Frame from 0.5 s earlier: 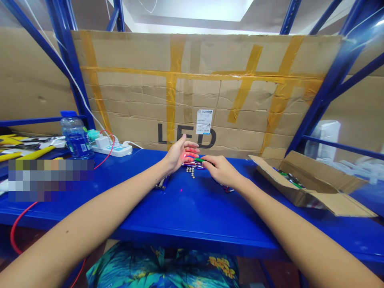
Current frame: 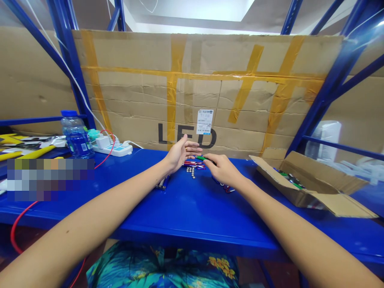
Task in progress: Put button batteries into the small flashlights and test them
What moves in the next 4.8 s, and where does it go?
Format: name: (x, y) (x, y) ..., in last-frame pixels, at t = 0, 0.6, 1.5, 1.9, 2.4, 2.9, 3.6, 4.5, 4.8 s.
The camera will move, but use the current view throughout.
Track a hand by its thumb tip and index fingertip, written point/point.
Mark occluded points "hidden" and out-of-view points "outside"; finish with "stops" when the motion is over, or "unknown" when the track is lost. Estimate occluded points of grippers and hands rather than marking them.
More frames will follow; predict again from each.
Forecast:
green mini flashlight: (201, 158) (202, 157) (201, 162) (193, 153) (191, 156) (189, 160) stops
left hand: (187, 132)/(199, 145) (187, 133)/(200, 146) (200, 160)/(199, 161) (188, 153)/(190, 152) (184, 156)/(187, 156) (184, 159)/(187, 159) (184, 157)/(187, 160) (177, 162)/(179, 164) (177, 163)/(179, 166)
right hand: (204, 160)/(199, 163) (205, 159)/(198, 159) (202, 163)/(198, 162) (199, 156)/(197, 160) (197, 158)/(195, 158) (201, 161)/(193, 161) (200, 162)/(191, 160) (208, 163)/(203, 164) (202, 163)/(197, 166)

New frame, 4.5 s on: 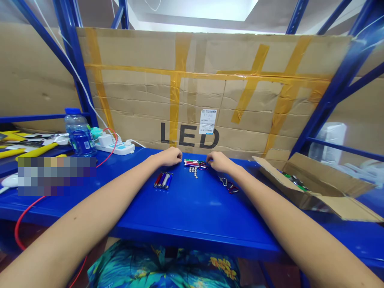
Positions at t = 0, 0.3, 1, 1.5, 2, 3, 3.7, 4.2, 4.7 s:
blue mini flashlight: (169, 181) (169, 181) (169, 181) (169, 181) (169, 181) (169, 181) (169, 181) (168, 183) (194, 180)
left hand: (179, 161)/(181, 163) (180, 163)/(181, 165) (179, 163)/(181, 166) (181, 165)/(181, 167) (185, 166)/(181, 166) (187, 166)/(183, 166) (170, 173)/(171, 174) (170, 172)/(173, 174) (182, 176)/(182, 176)
right hand: (211, 163)/(205, 163) (204, 163)/(199, 165) (201, 164)/(197, 166) (204, 162)/(199, 163) (203, 163)/(199, 165) (199, 166)/(198, 164) (176, 184)/(167, 183) (170, 184)/(168, 185) (200, 186)/(196, 181)

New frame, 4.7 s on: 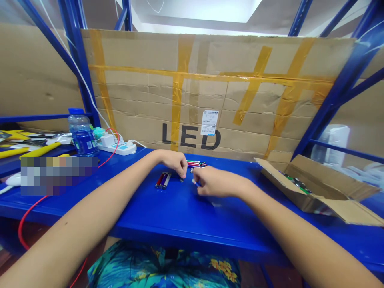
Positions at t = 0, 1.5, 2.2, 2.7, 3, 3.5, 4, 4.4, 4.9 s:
blue mini flashlight: (196, 181) (213, 161) (207, 170) (207, 171) (206, 170) (207, 170) (207, 173) stops
silver button battery: hidden (198, 178) (197, 179) (196, 179) (205, 165) (206, 166) hidden hidden hidden
left hand: (184, 177)/(184, 177) (194, 178)/(198, 180) (193, 180)/(196, 181) (192, 183)/(192, 183) (202, 167)/(201, 167) (206, 168)/(207, 170) (197, 175)/(202, 178) (197, 183)/(201, 184) (204, 184)/(201, 186)
right hand: (202, 188)/(198, 182) (217, 168)/(214, 165) (209, 177)/(209, 174) (210, 177)/(204, 175) (209, 177)/(205, 175) (208, 177)/(206, 175) (212, 175)/(205, 176) stops

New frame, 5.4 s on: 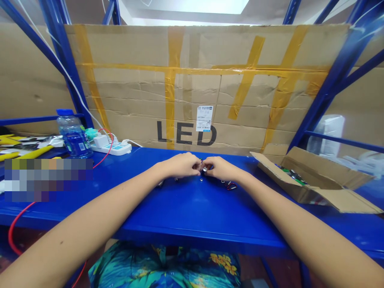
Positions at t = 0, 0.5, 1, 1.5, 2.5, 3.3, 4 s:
blue mini flashlight: (204, 170) (203, 168) (203, 167) (204, 167) (201, 168) (185, 147) (196, 152)
flashlight end cap: (176, 179) (176, 179) (176, 179) (176, 179) (176, 179) (191, 164) (203, 151)
silver button battery: (202, 180) (202, 180) (202, 180) (202, 180) (201, 163) hidden hidden
left hand: (198, 174)/(196, 174) (201, 167)/(205, 169) (200, 165)/(202, 166) (200, 180)/(202, 183) (201, 166)/(201, 168) (183, 141)/(187, 141) (199, 154)/(200, 154)
right hand: (208, 172)/(201, 172) (204, 174)/(203, 172) (203, 173)/(202, 170) (206, 173)/(201, 171) (202, 173)/(200, 171) (177, 175)/(176, 173) (205, 148)/(205, 150)

